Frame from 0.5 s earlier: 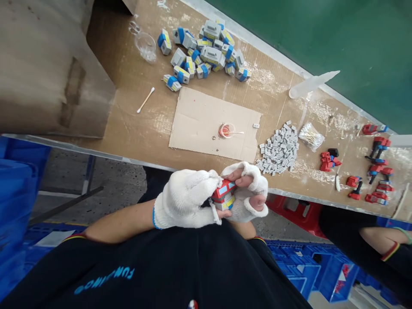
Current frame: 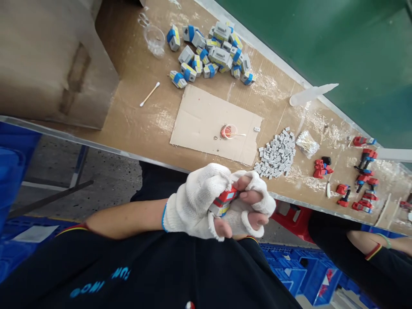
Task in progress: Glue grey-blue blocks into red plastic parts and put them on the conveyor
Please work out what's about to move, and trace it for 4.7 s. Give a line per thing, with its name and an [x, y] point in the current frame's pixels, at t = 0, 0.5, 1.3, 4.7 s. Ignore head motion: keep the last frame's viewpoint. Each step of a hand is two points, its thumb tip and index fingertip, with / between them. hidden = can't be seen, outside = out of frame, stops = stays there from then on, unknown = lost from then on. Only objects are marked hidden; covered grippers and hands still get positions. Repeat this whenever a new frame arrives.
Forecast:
red toy truck body with grey-blue block: [224, 199] [201, 179] [203, 191] [206, 208]
right hand: [228, 208]/[219, 199] [213, 190]/[213, 183] [198, 206]/[203, 199] [209, 222]/[204, 202]

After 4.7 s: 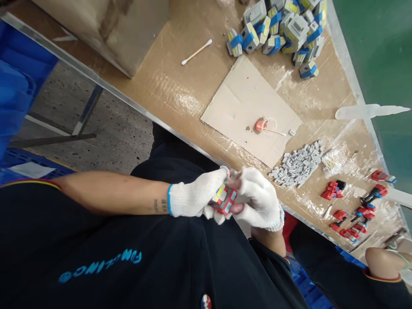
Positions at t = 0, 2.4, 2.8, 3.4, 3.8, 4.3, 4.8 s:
red toy truck body with grey-blue block: [224, 198] [287, 189] [284, 186] [284, 185] [284, 185] stops
left hand: [235, 165]/[230, 202] [253, 208]/[283, 196] [254, 210]/[277, 197] [252, 203]/[273, 193] [253, 203]/[273, 190] [249, 197]/[271, 188] [247, 201]/[273, 192]

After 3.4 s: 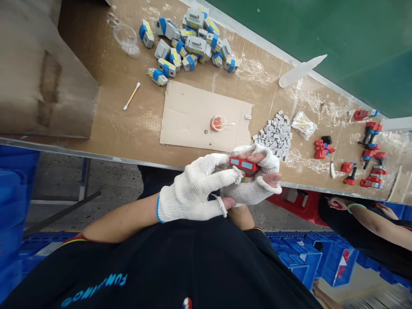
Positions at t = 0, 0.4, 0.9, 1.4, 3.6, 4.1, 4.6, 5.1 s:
red toy truck body with grey-blue block: [244, 168] [242, 168] [241, 166] [240, 166] [220, 180] [222, 182] [219, 189] [218, 193]
left hand: [229, 196]/[240, 179] [229, 196]/[238, 177] [224, 192]/[237, 175] [223, 196]/[236, 179] [214, 165]/[228, 181] [223, 189]/[208, 174] [217, 203]/[206, 182] [215, 206]/[200, 187]
right hand: [280, 176]/[246, 165] [281, 167]/[244, 166] [277, 163]/[243, 160] [274, 162]/[241, 160] [258, 172]/[219, 173] [261, 167]/[222, 171] [252, 192]/[217, 181] [253, 196]/[216, 187]

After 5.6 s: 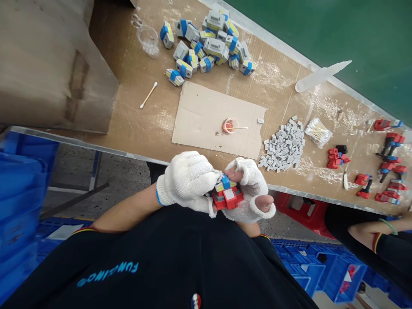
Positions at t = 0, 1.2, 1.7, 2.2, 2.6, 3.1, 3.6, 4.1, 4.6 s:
red toy truck body with grey-blue block: [227, 194] [226, 190] [225, 191] [227, 195] [228, 193] [223, 186] [227, 185] [219, 168] [214, 165]
left hand: [227, 211]/[219, 183] [225, 204]/[218, 180] [225, 209]/[217, 182] [226, 203]/[218, 185] [226, 205]/[219, 183] [224, 200]/[215, 178] [228, 194]/[223, 172] [230, 177]/[210, 174] [222, 168]/[212, 169]
right hand: [269, 200]/[227, 185] [261, 198]/[230, 176] [260, 192]/[226, 181] [257, 191]/[228, 187] [255, 187]/[229, 184] unknown

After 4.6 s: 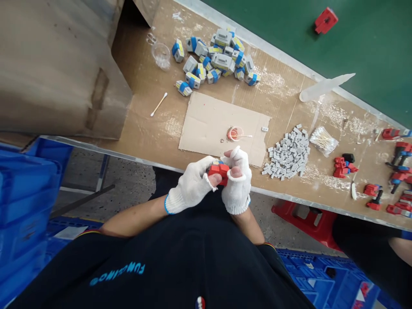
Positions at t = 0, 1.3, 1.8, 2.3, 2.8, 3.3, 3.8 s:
red toy truck body with grey-blue block: [219, 172] [408, 79] [383, 82] stops
left hand: [227, 176]/[217, 176] [173, 127]/[171, 118] [160, 66]/[187, 81] [118, 66]/[160, 75] unknown
right hand: [233, 168]/[222, 155] [399, 67]/[401, 63] unknown

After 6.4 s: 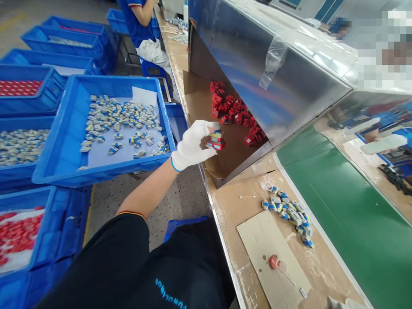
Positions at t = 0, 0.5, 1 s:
red toy truck body with grey-blue block: [216, 141] [236, 195] [266, 276]

